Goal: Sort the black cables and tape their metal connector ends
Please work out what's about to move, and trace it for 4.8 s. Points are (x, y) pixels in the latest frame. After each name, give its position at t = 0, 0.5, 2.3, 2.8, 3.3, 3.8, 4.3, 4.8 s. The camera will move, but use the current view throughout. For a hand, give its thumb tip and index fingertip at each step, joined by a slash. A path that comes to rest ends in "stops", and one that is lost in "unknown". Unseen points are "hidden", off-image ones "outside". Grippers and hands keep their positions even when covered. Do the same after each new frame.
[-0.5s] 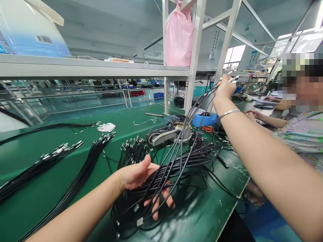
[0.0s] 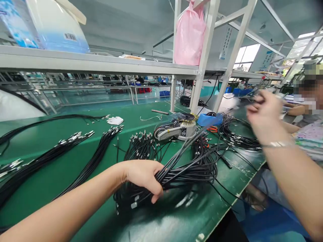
bundle of black cables with metal connectors: (167, 177) (174, 183) hidden hidden hidden outside outside outside
left hand: (158, 197)/(163, 194) (166, 200)/(165, 199) outside unknown
right hand: (257, 88)/(257, 96) (199, 212)/(180, 161) unknown

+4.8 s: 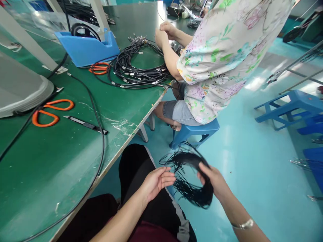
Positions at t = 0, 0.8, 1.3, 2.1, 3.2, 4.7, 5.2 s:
bundle of black cables with metal connectors: (201, 166) (194, 177) (201, 181) (207, 170) (180, 187) hidden hidden
left hand: (167, 168)/(170, 170) (158, 173)/(160, 172) (159, 176)/(162, 176) (186, 175)/(193, 182) (199, 198)/(197, 197) unknown
right hand: (193, 170)/(193, 183) (186, 184)/(190, 195) (198, 182)/(200, 184) (201, 177)/(200, 181) (211, 160)/(209, 152) (208, 163)/(206, 159) (196, 157)/(194, 156)

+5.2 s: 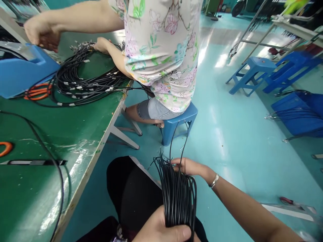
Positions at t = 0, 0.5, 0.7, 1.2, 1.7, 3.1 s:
bundle of black cables with metal connectors: hidden (169, 136) (165, 115) (155, 99) (136, 116) (134, 93)
right hand: (180, 148)/(179, 148) (177, 182)/(169, 164) (194, 160)/(177, 154) (198, 131)/(190, 120) (176, 157)/(170, 148) (193, 174)/(187, 172)

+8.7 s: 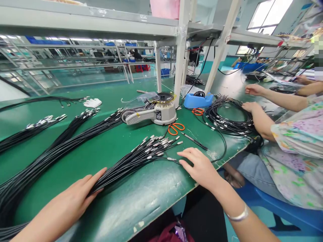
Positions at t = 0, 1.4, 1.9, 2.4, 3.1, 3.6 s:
bundle of black cables with metal connectors: (98, 183) outside outside outside outside outside
left hand: (97, 191)/(104, 173) (117, 188)/(117, 171) (106, 164)/(110, 163) (93, 190)/(95, 175) (94, 178)/(90, 180) (114, 191)/(111, 180)
right hand: (182, 162)/(178, 157) (177, 174)/(174, 170) (137, 179)/(130, 176) (146, 191)/(139, 190) (135, 188)/(134, 173) (134, 188)/(134, 185)

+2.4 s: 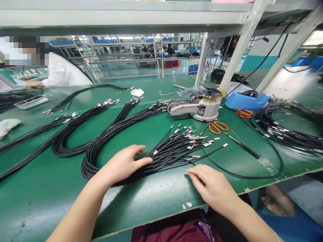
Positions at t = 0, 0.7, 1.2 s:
bundle of black cables with metal connectors: (93, 169) (96, 176) (100, 171)
left hand: (151, 158)/(147, 148) (153, 149)/(146, 150) (166, 164)/(161, 155)
right hand: (193, 172)/(185, 170) (183, 167)/(180, 154) (181, 167)/(179, 165)

